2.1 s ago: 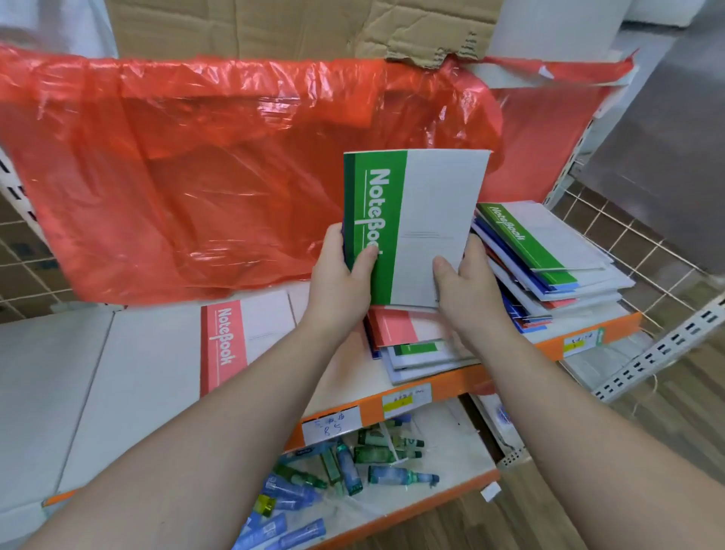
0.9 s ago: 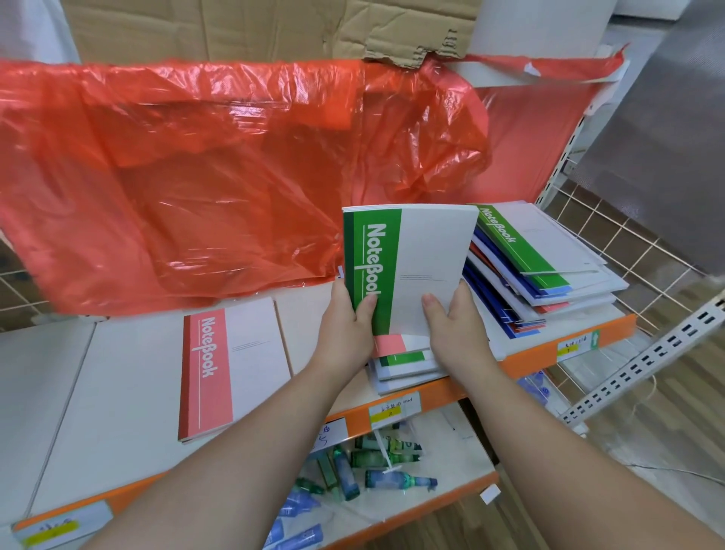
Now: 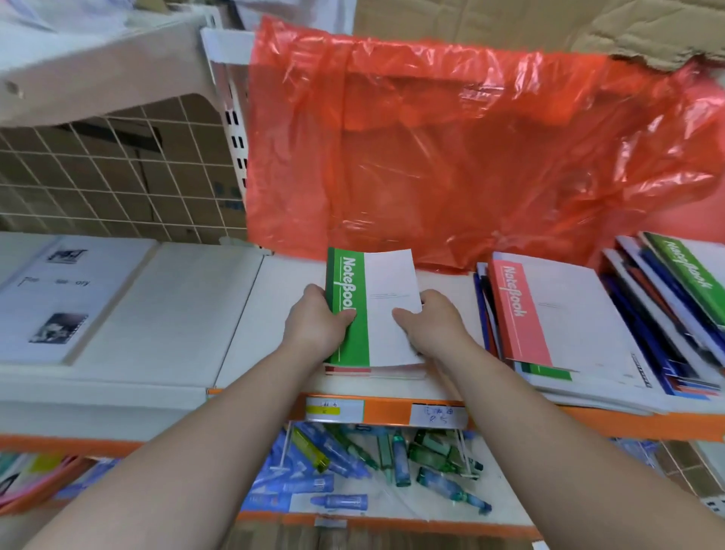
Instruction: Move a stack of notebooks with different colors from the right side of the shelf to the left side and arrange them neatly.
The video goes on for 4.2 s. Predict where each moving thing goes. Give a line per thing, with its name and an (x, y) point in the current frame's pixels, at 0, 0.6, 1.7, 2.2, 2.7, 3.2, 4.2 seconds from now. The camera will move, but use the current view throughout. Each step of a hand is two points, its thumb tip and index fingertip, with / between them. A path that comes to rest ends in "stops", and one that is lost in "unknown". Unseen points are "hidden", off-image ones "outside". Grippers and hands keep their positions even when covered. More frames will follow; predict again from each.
red and white notebook: (555, 312) (555, 312) (555, 312) (555, 312) (585, 312) (527, 294) (473, 309)
gray and white notebook: hidden hidden hidden hidden hidden (591, 319) (522, 304)
left hand: (351, 307)/(329, 301) (352, 316)/(333, 312) (349, 314)/(330, 316) (463, 323)/(446, 290) (467, 324)/(449, 302) (468, 307)/(474, 290) (444, 292)/(447, 284)
right hand: (395, 305)/(404, 303) (397, 317)/(415, 314) (399, 317)/(414, 319) (489, 326)/(520, 306) (515, 331)/(520, 328) (485, 321)/(481, 326) (498, 326)/(490, 299)

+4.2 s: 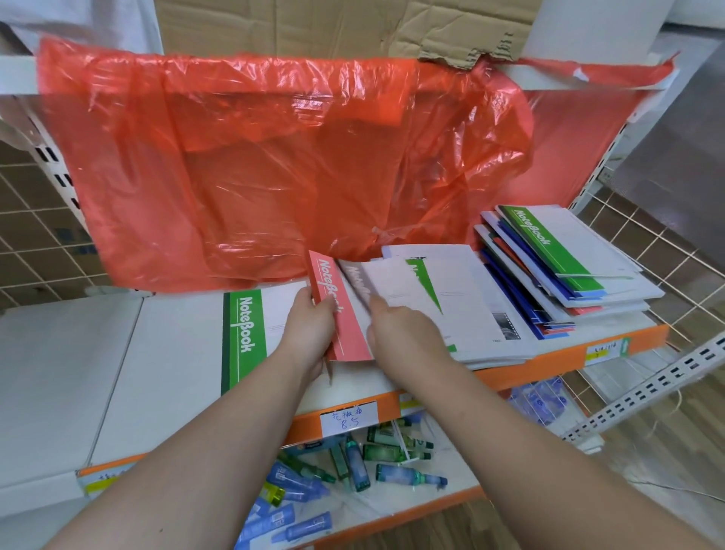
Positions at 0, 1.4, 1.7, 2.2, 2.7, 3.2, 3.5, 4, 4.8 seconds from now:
red and white notebook: (340, 312) (297, 293) (287, 288) (331, 253) hidden hidden hidden hidden hidden
gray and white notebook: (391, 295) (324, 327) hidden hidden hidden hidden hidden hidden hidden
green and white notebook: (451, 297) (358, 291) (333, 304) (387, 284) (437, 257) (416, 251) (315, 279) (269, 328) (271, 338)
left hand: (330, 297)/(334, 288) (312, 295)/(319, 290) (313, 302)/(313, 293) (352, 279)/(353, 267) (399, 264)/(398, 254) (376, 269)/(375, 260) (285, 290)/(271, 284) (240, 332)/(227, 340) (243, 342)/(225, 353)
right hand: (382, 318)/(373, 294) (349, 311)/(348, 299) (340, 310)/(337, 301) (417, 284)/(421, 277) (460, 275)/(460, 266) (444, 275)/(443, 272) (347, 289)/(349, 272) (297, 323)/(309, 316) (298, 332)/(313, 326)

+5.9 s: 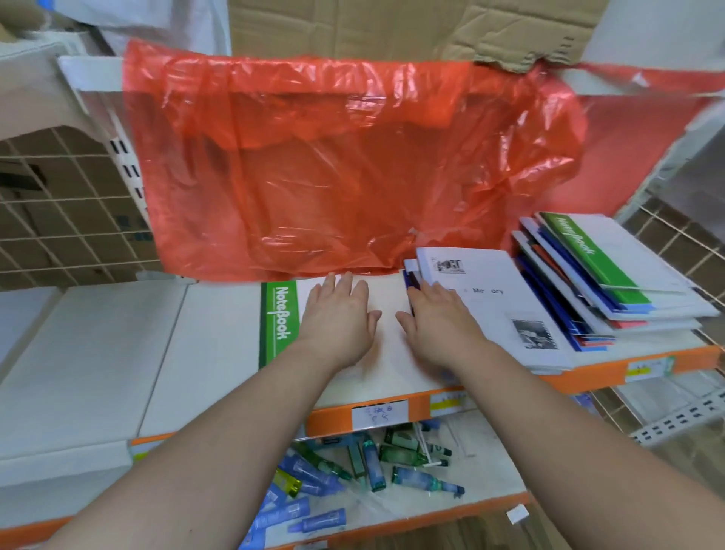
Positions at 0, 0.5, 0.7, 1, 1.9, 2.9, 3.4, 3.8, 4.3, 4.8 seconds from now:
white Time Memory book: (493, 304) (493, 304) (504, 306) (508, 305) (462, 323) outside outside outside outside outside
left hand: (375, 307)/(359, 283) (444, 321)/(428, 305) (453, 316)/(433, 317) (451, 309)/(437, 312) (395, 326)/(386, 308) outside outside outside outside outside
right hand: (400, 309)/(411, 287) (469, 321)/(482, 296) (498, 318)/(515, 299) (519, 317)/(539, 324) (499, 319)/(490, 315) outside outside outside/(7, 346) outside/(17, 367) outside/(6, 375)

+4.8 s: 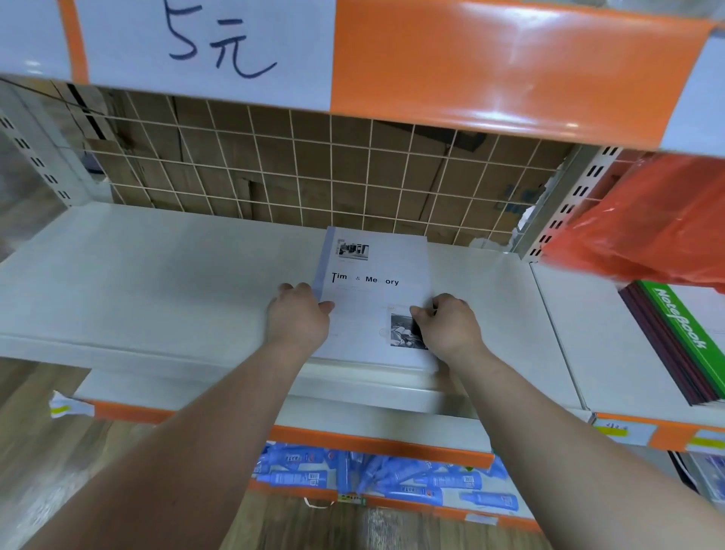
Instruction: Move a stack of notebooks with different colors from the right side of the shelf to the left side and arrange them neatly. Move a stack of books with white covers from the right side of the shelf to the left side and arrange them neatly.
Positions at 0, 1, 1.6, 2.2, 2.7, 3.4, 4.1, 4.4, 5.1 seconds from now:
white Time Memory book: (374, 298) (354, 294) stops
left hand: (326, 298)/(307, 302) (371, 284)/(354, 255) (510, 319)/(488, 281) outside outside outside outside outside outside
right hand: (416, 305)/(432, 317) (412, 297)/(421, 269) (540, 329)/(545, 296) outside outside outside outside outside outside

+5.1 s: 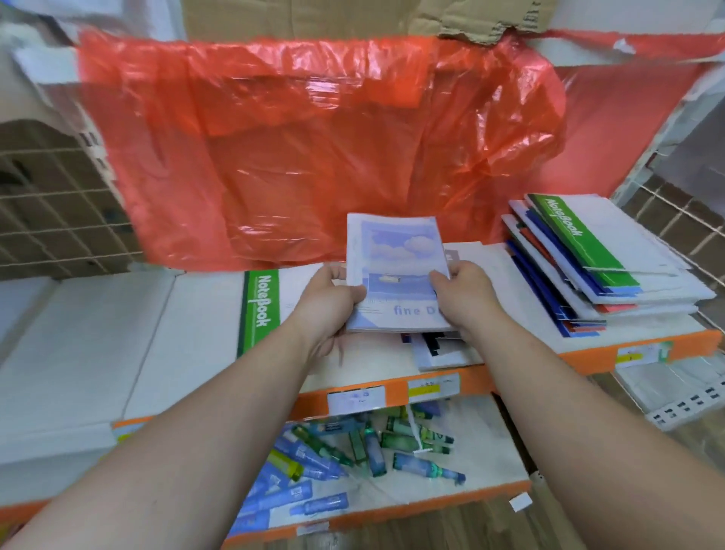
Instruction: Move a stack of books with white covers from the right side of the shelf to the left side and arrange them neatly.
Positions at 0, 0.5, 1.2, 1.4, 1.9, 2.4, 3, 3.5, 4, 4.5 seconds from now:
pale blue Fine Day book: (397, 272) (200, 299) (146, 333) (146, 335) (140, 337) (135, 337) (113, 344) stops
left hand: (361, 291)/(356, 280) (140, 327)/(130, 328) (74, 356)/(51, 366) (76, 358)/(57, 367) (75, 366)/(63, 365) (67, 353)/(68, 349) (194, 325)/(188, 297) (361, 315)/(347, 288) (398, 319)/(382, 294) (390, 301)/(375, 289)
right hand: (432, 270)/(430, 281) (226, 302)/(220, 300) (149, 341)/(170, 339) (149, 345)/(165, 346) (138, 350)/(161, 340) (130, 344)/(155, 337) (223, 320)/(249, 290) (406, 309)/(423, 290) (425, 331)/(446, 318) (435, 325)/(445, 323)

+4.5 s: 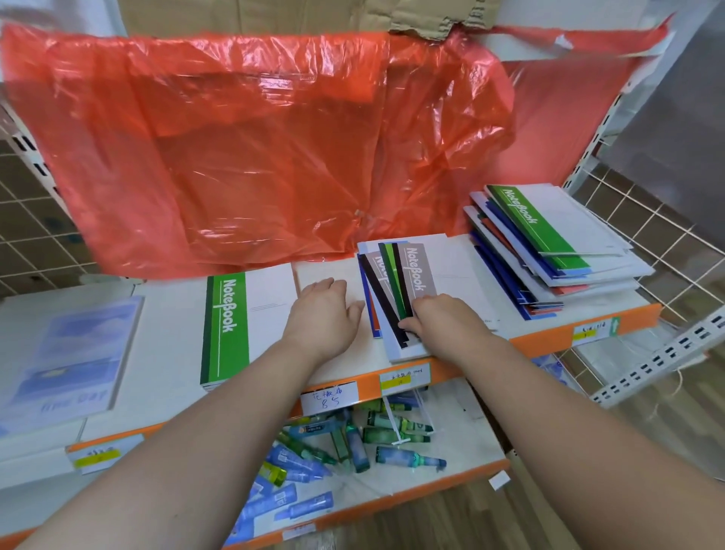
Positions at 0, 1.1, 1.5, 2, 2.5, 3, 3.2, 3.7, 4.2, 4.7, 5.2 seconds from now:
gray and white notebook: (442, 279) (350, 291) (316, 272) (339, 339) hidden hidden hidden hidden hidden hidden hidden
green and white notebook: (392, 272) (426, 273) (356, 281) (348, 291) hidden hidden hidden hidden hidden hidden hidden
blue and white notebook: hidden (389, 276) (389, 276) (423, 278) (351, 284) (336, 292) (337, 292) (324, 293) (304, 265) (361, 168) hidden
gray and white notebook: hidden hidden hidden hidden (424, 288) (416, 284) (416, 284) (365, 277) (346, 284) (407, 234) (415, 255)
left hand: (358, 297)/(343, 286) (313, 310)/(325, 284) (336, 290)/(339, 285) (311, 301)/(324, 287) (331, 288)/(333, 286) (300, 303)/(307, 290) (300, 303)/(306, 292) (311, 297)/(315, 291) (316, 290)/(318, 278) (370, 259)/(364, 242) (386, 267)/(381, 251)
right hand: (405, 318)/(415, 315) (424, 310)/(421, 307) (336, 314)/(336, 311) (412, 317)/(421, 310) (334, 317)/(341, 314) (392, 321)/(410, 311) (404, 320)/(409, 313) (366, 298)/(364, 282) (383, 280)/(398, 274) (436, 252)/(439, 244) (436, 269)/(440, 262)

